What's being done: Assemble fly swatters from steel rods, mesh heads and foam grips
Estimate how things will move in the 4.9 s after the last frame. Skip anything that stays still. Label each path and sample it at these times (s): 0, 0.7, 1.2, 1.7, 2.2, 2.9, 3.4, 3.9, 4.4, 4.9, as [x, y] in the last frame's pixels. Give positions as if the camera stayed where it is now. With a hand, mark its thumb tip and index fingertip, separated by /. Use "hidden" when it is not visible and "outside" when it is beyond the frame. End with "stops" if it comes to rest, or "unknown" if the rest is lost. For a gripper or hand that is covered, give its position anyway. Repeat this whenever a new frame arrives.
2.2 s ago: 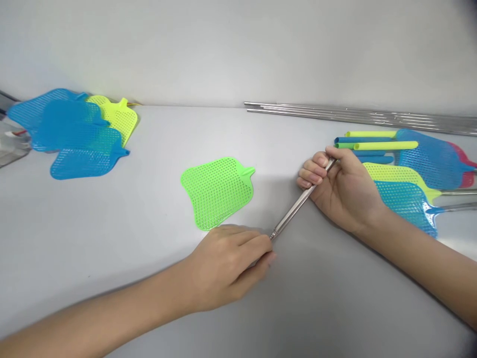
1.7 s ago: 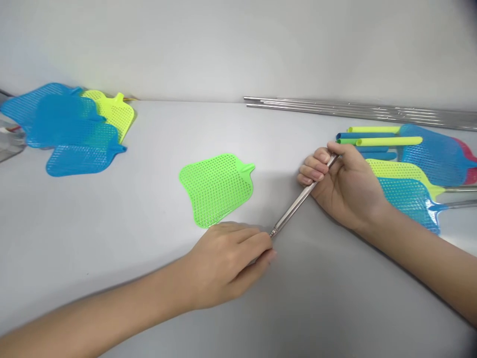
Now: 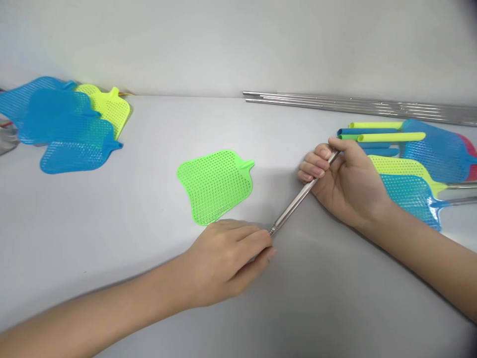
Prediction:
right hand: [326, 130]/[332, 159] [327, 130]/[333, 159] [326, 131]/[332, 158] [325, 134]/[334, 160] [326, 136]/[335, 159] [329, 140]/[337, 158] stops

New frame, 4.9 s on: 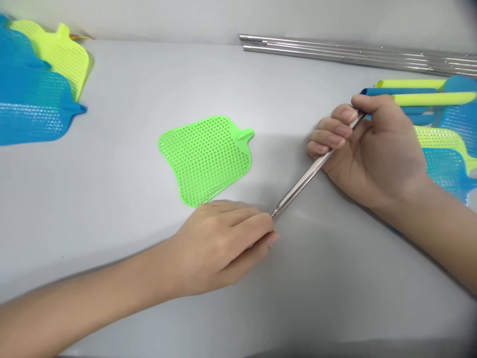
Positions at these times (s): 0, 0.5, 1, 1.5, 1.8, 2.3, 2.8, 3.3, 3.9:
left hand: [272, 236]/[265, 243] [272, 237]/[265, 243] [271, 238]/[264, 245] [269, 240]/[264, 242] [270, 237]/[263, 242] [270, 237]/[265, 242] [270, 238]/[263, 242] [271, 238]/[264, 244] [267, 230]/[256, 231]
right hand: [354, 98]/[361, 119] [354, 97]/[359, 120] [353, 98]/[359, 122] [352, 100]/[358, 123] [356, 99]/[363, 123] [353, 100]/[361, 123] [352, 99]/[361, 121] [354, 99]/[368, 118] [354, 106]/[372, 126]

